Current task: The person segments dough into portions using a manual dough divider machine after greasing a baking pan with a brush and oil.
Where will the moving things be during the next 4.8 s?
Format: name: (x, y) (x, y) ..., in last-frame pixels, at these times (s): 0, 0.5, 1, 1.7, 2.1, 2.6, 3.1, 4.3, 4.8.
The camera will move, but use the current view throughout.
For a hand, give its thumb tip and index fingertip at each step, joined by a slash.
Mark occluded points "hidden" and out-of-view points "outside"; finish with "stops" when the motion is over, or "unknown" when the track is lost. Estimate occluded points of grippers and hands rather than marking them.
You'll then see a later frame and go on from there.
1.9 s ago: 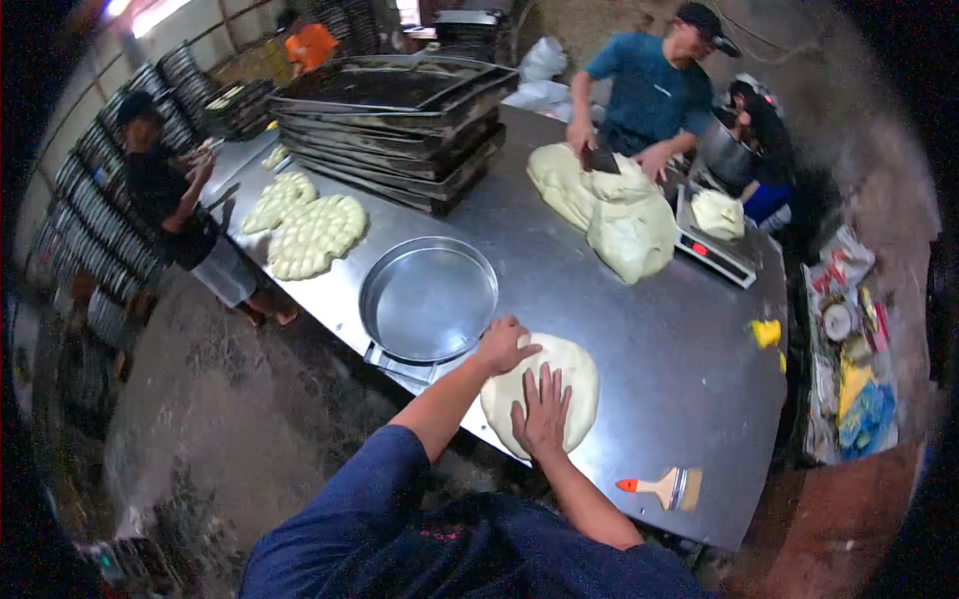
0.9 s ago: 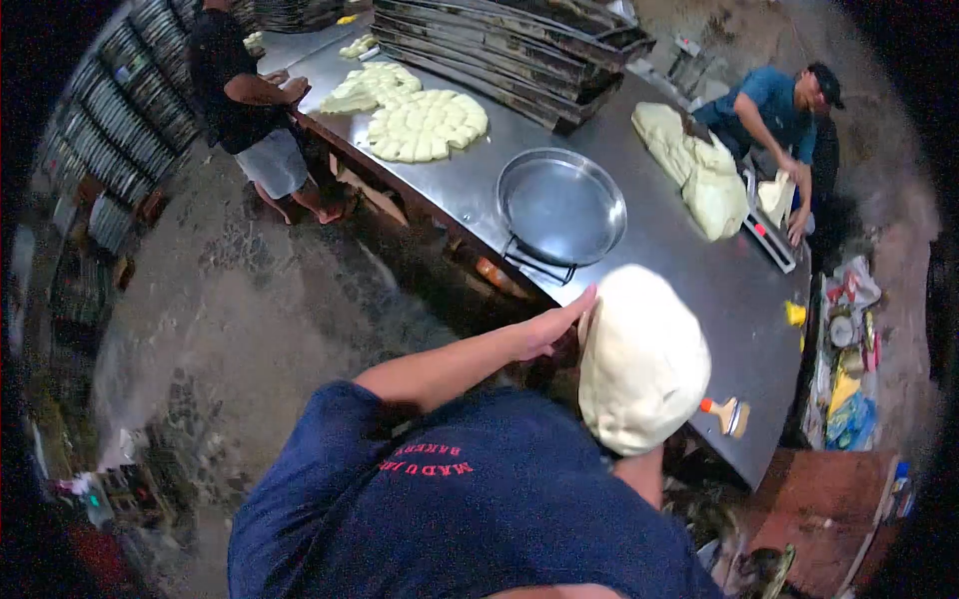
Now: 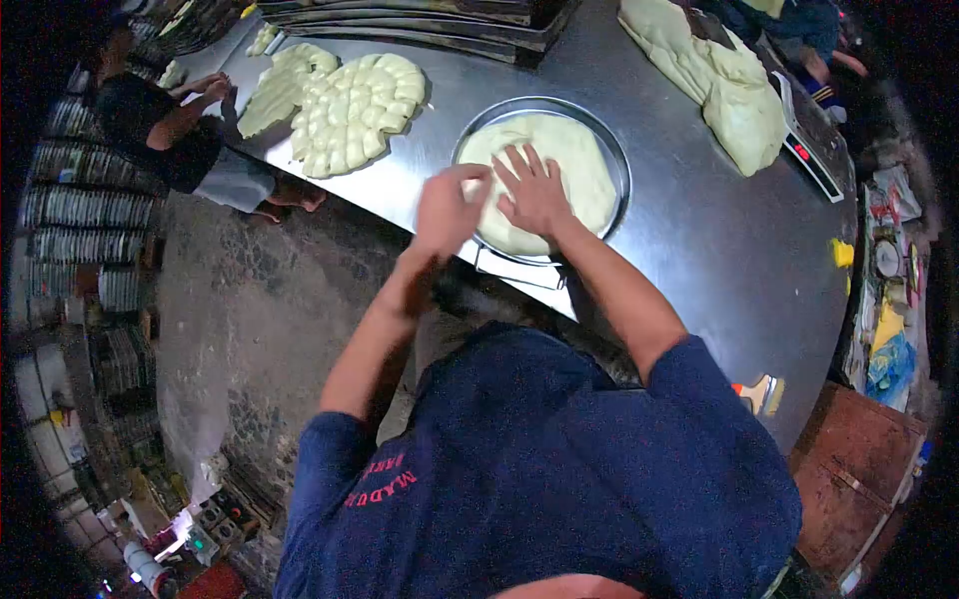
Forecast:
round metal pan: (541, 181) (541, 179) (548, 185) (553, 178) (554, 182) (561, 220) (553, 384) (666, 539) (666, 539)
flat round dough: (542, 180) (537, 177) (548, 184) (549, 179) (554, 182) (564, 225) (552, 398) hidden hidden
left hand: (483, 182)/(483, 172) (530, 249)/(517, 227) (529, 161)/(524, 125) (550, 234)/(542, 170) (532, 216)/(533, 181) (450, 235)/(452, 236) (515, 340)/(511, 326) (755, 588)/(777, 575) (752, 595)/(770, 584)
right hand: (508, 198)/(499, 162) (550, 170)/(541, 144) (554, 176)/(577, 144) (549, 153)/(553, 125) (660, 187)/(675, 178) (605, 280)/(651, 288) (564, 458)/(584, 470) (664, 589)/(669, 582) unknown

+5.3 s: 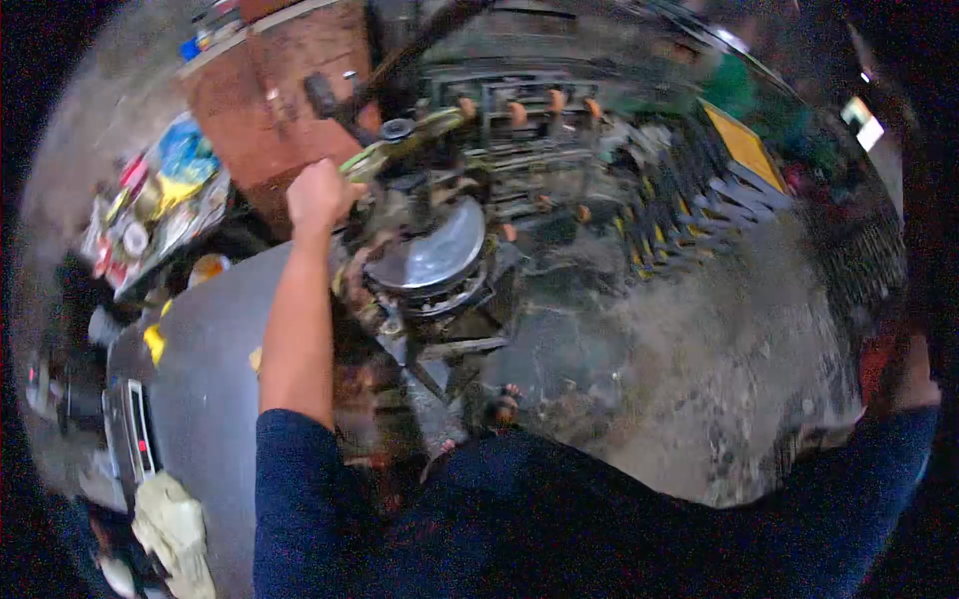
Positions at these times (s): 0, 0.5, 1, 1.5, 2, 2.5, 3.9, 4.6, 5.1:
round metal pan: (442, 304) (442, 304) (442, 304) (442, 304) (442, 304) (442, 304) (442, 304) (480, 327) (491, 372)
flat round dough: hidden hidden hidden hidden hidden hidden hidden (474, 337) (477, 366)
long metal dough divider lever: (412, 52) (591, 193) (492, 246) (464, 245) (467, 245) (429, 78) (328, 40) (328, 40) hidden
left hand: (365, 191)/(332, 186) (318, 162)/(334, 134) (341, 161)/(314, 180) (336, 164)/(315, 188) (337, 176)/(322, 197) (701, 142)/(667, 83) (333, 194)/(301, 174) (433, 346)/(446, 342) (476, 437)/(478, 446)
right hand: (707, 16)/outside (711, 334)/(707, 289) (612, 414)/(611, 381) (578, 420)/(582, 380) (572, 404)/(588, 391) (802, 54)/(795, 42) (491, 278)/(491, 291) (541, 298)/(536, 314) (523, 282)/(517, 297)

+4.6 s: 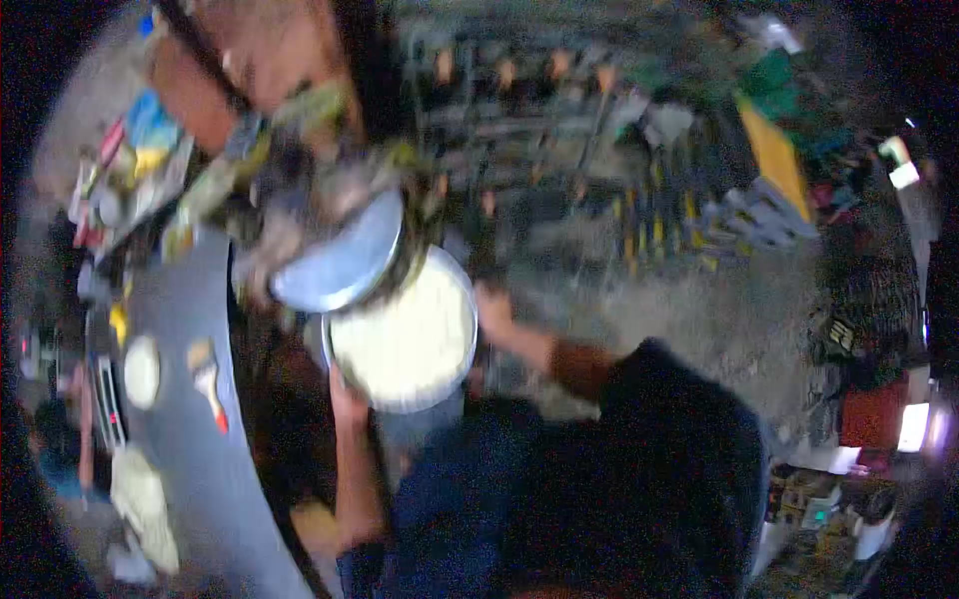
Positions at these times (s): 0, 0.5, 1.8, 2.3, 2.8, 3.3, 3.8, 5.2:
round metal pan: (400, 332) (392, 395) outside (339, 594) outside (214, 500) (255, 445) (299, 458)
flat round dough: (402, 335) (390, 379) hidden hidden (338, 588) stops
brush with orange-tipped handle: (207, 383) (207, 383) (207, 383) (207, 383) (207, 383) (207, 383) (207, 383) (235, 204)
left hand: (342, 356)/(363, 345) (367, 470)/(378, 470) outside outside outside (552, 521)/(565, 514) (468, 562)/(489, 555) (296, 513)/(302, 534)
right hand: (479, 302)/(473, 318) (441, 297)/(438, 310) (385, 597)/(373, 590) (387, 583)/(376, 584) outside (204, 464)/(224, 467) (257, 389)/(280, 397) (214, 197)/(203, 201)

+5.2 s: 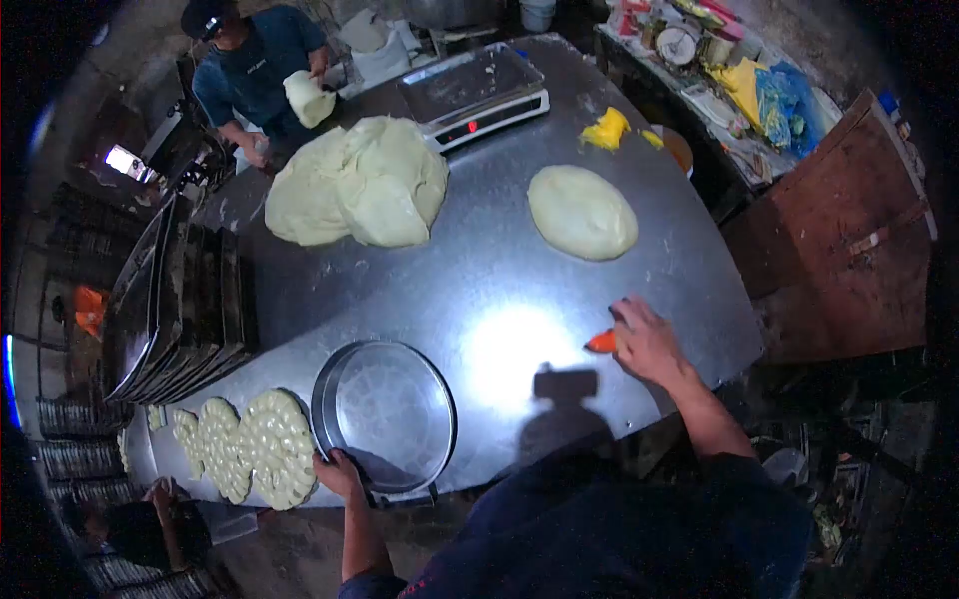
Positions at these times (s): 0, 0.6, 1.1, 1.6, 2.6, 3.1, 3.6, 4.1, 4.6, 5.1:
round metal pan: (384, 416) (381, 416) (380, 414) (400, 393) (393, 416) (364, 424) stops
oval dough lump: (581, 211) (581, 211) (581, 211) (581, 211) (581, 211) (581, 211) (566, 203) (526, 309) (492, 440) (498, 421)
brush with orange-tipped handle: (622, 338) (596, 139) (482, 308) (339, 363) (400, 458) (648, 341) (652, 331) (652, 331) (654, 323) (687, 251)
left hand: (334, 451)/(317, 451) (332, 455)/(318, 459) (317, 451)/(323, 452) (342, 447)/(338, 443) (324, 447)/(315, 443) (303, 476)/(308, 471) (406, 591)/(414, 591) (412, 452)/(385, 422) (471, 443)/(450, 421) (502, 421)/(482, 384)
right hand: (625, 341)/(621, 320) (581, 147)/(581, 135) (505, 305)/(489, 291) (328, 385)/(337, 382) (378, 491)/(382, 485) (635, 374)/(634, 354) (579, 192)/(586, 193) (571, 248)/(532, 214) (612, 373)/(594, 346) (678, 269)/(683, 259)

